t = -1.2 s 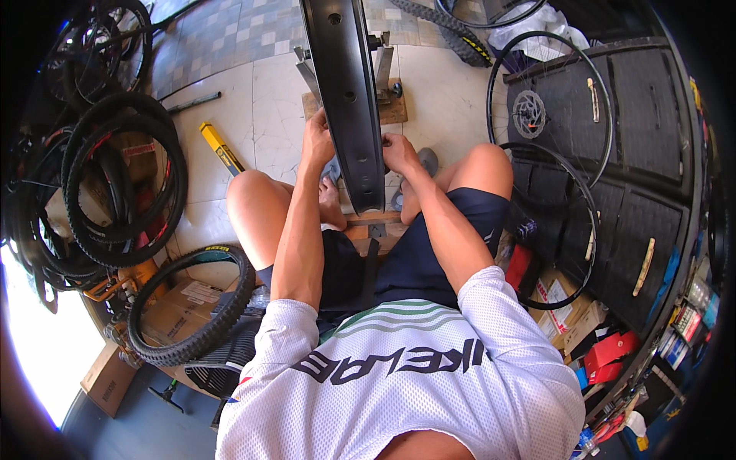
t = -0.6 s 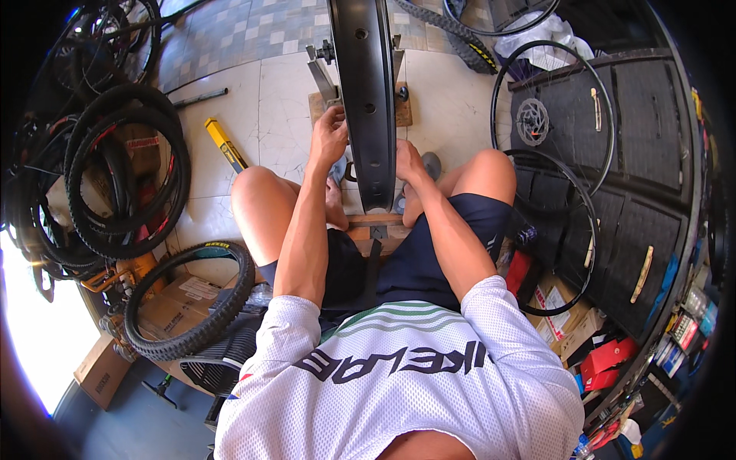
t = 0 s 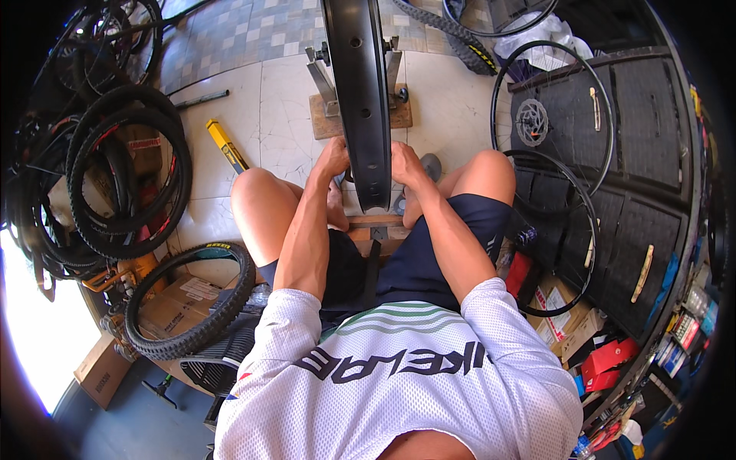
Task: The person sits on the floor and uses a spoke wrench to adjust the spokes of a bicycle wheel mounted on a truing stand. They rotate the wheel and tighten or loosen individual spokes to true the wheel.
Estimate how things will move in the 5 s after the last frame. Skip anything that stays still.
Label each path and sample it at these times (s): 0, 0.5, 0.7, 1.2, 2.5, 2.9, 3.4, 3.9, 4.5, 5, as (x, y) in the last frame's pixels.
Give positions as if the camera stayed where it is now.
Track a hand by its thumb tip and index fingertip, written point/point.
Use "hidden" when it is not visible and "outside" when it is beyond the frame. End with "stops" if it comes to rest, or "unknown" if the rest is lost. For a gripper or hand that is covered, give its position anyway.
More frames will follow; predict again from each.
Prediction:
left hand: (363, 148)/(363, 144) (367, 149)/(362, 144) (364, 147)/(361, 147) (359, 124)/(357, 114) (322, 94)/(313, 80) (346, 127)/(336, 114) (353, 129)/(347, 115) (356, 132)/(358, 131) stops
right hand: (372, 157)/(376, 151) (375, 153)/(375, 148) (373, 151)/(376, 146) (380, 141)/(384, 136) stops

